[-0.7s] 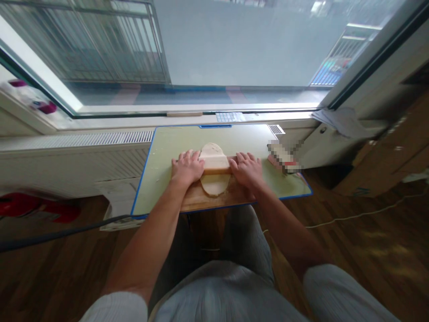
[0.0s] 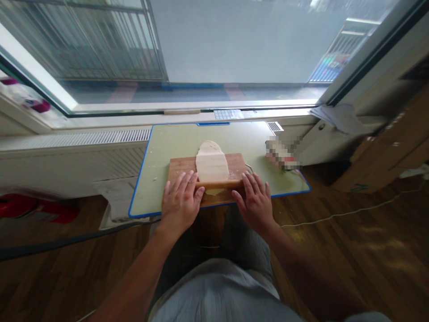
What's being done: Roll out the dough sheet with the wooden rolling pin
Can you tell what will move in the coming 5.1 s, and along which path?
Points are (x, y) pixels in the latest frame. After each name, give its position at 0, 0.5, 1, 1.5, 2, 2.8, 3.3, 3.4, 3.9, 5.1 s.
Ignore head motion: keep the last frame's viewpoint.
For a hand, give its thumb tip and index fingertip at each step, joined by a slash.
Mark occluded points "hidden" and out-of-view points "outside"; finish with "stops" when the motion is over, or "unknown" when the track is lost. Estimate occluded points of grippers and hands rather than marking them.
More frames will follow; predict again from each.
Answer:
wooden rolling pin: (218, 184) (219, 190) (215, 178) (213, 170) (216, 179) (213, 168) (214, 179) (216, 181) (217, 186) (217, 189)
left hand: (201, 188)/(199, 173) (202, 200)/(199, 180) (202, 174)/(197, 163) (200, 160)/(197, 154) (202, 179)/(198, 167) (198, 156)/(196, 150) (202, 175)/(198, 164) (202, 181)/(197, 168) (202, 193)/(199, 176) (203, 196)/(199, 178)
right hand: (236, 191)/(241, 174) (237, 201)/(243, 182) (231, 176)/(238, 163) (226, 160)/(231, 155) (232, 178)/(237, 165) (225, 155)/(230, 150) (230, 176)/(235, 164) (232, 183)/(236, 169) (232, 195)/(238, 177) (231, 193)/(236, 178)

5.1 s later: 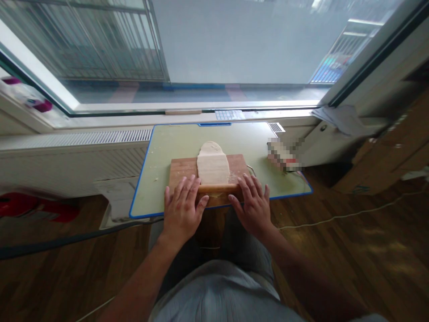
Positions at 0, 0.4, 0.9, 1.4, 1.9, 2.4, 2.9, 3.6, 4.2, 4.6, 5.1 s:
wooden rolling pin: (218, 190) (215, 177) (214, 169) (216, 177) (214, 167) (213, 165) (215, 174) (215, 169) (213, 159) (213, 161) (214, 169)
left hand: (205, 197)/(201, 178) (205, 169)/(200, 159) (204, 157)/(199, 150) (203, 174)/(200, 163) (201, 158)/(199, 151) (201, 153)/(199, 149) (203, 170)/(199, 160) (204, 167)/(198, 156) (203, 147)/(201, 145) (203, 149)/(200, 146) (202, 166)/(200, 158)
right hand: (232, 194)/(237, 179) (225, 169)/(231, 161) (225, 156)/(231, 152) (228, 176)/(233, 164) (225, 159)/(227, 156) (224, 155)/(228, 154) (228, 175)/(234, 162) (226, 162)/(230, 156) (221, 145)/(224, 145) (223, 148)/(226, 145) (226, 164)/(228, 156)

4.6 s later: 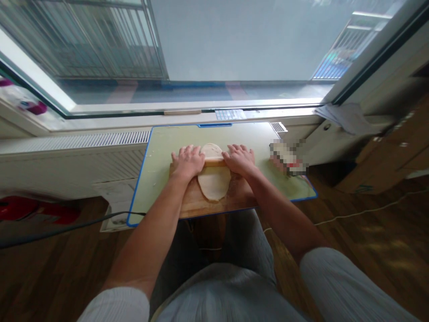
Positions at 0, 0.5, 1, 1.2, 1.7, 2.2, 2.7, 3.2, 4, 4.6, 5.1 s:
wooden rolling pin: (214, 164) (214, 173) (215, 183) (217, 183) (214, 167) (214, 171) (214, 179) (216, 186) (219, 193) (222, 199) (220, 198)
left hand: (203, 153)/(201, 148) (202, 171)/(200, 161) (201, 194)/(200, 177) (202, 195)/(200, 177) (203, 159)/(201, 153) (203, 164)/(202, 158) (202, 184)/(200, 170) (202, 186)/(201, 182) (200, 191)/(198, 178) (198, 202)/(198, 188) (198, 205)/(196, 188)
right hand: (224, 151)/(226, 147) (227, 168)/(230, 159) (230, 191)/(235, 174) (229, 192)/(235, 174) (223, 158)/(229, 152) (224, 163)/(228, 158) (227, 182)/(232, 168) (231, 188)/(233, 177) (238, 196)/(242, 181) (239, 209)/(245, 192) (237, 209)/(243, 192)

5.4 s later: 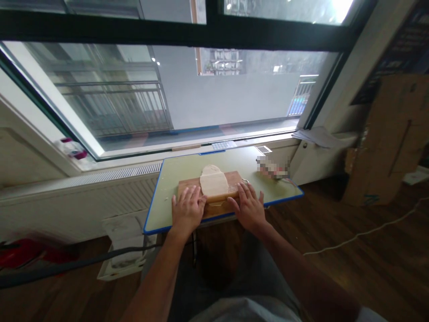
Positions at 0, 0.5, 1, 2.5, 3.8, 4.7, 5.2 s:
wooden rolling pin: (219, 198) (212, 186) (211, 183) (211, 178) (214, 188) (216, 196) (214, 187)
left hand: (203, 196)/(201, 188) (199, 173)/(198, 174) (201, 169)/(200, 172) (201, 167)/(200, 168) (202, 188)/(201, 183) (205, 208)/(201, 193) (205, 187)/(201, 179)
right hand: (231, 197)/(236, 185) (219, 173)/(225, 171) (216, 168)/(222, 167) (216, 164)/(220, 164) (223, 182)/(227, 176) (226, 204)/(233, 187) (220, 183)/(227, 174)

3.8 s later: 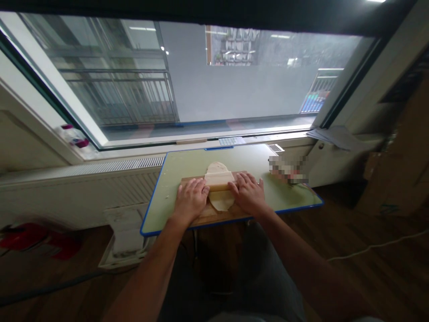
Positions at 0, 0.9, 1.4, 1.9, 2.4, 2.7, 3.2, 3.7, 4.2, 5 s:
wooden rolling pin: (220, 188) (221, 198) (219, 187) (217, 177) (218, 176) (218, 178) (220, 188) (222, 198) (220, 186) (219, 177)
left hand: (206, 188)/(206, 181) (208, 211)/(205, 194) (209, 187)/(205, 177) (210, 166)/(207, 166) (209, 166)/(207, 164) (210, 168)/(207, 166) (209, 188)/(208, 180) (212, 213)/(208, 196) (215, 184)/(208, 175) (213, 165)/(210, 164)
right hand: (230, 182)/(235, 175) (233, 208)/(241, 189) (226, 183)/(235, 174) (219, 164)/(229, 164) (222, 164)/(229, 160) (223, 166)/(231, 162) (228, 183)/(234, 175) (234, 210)/(241, 192) (229, 181)/(235, 172) (222, 164)/(228, 160)

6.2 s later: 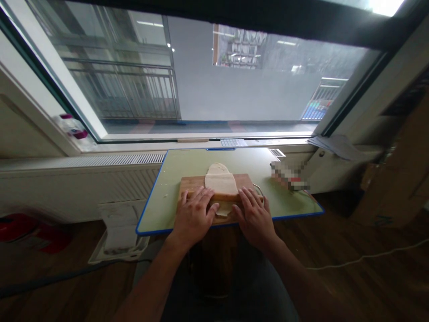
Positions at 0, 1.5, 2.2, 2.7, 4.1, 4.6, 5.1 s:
wooden rolling pin: (223, 198) (219, 184) (219, 191) (218, 196) (216, 204) (217, 191) (217, 182)
left hand: (216, 203)/(215, 192) (215, 168)/(207, 162) (210, 176)/(208, 169) (207, 180)/(207, 174) (204, 203)/(199, 189) (209, 184)/(205, 179) (208, 171)/(206, 169)
right hand: (236, 204)/(237, 190) (229, 179)/(232, 175) (225, 199)/(233, 186) (218, 217)/(230, 195) (221, 219)/(231, 197) (227, 185)/(233, 176) (222, 168)/(229, 165)

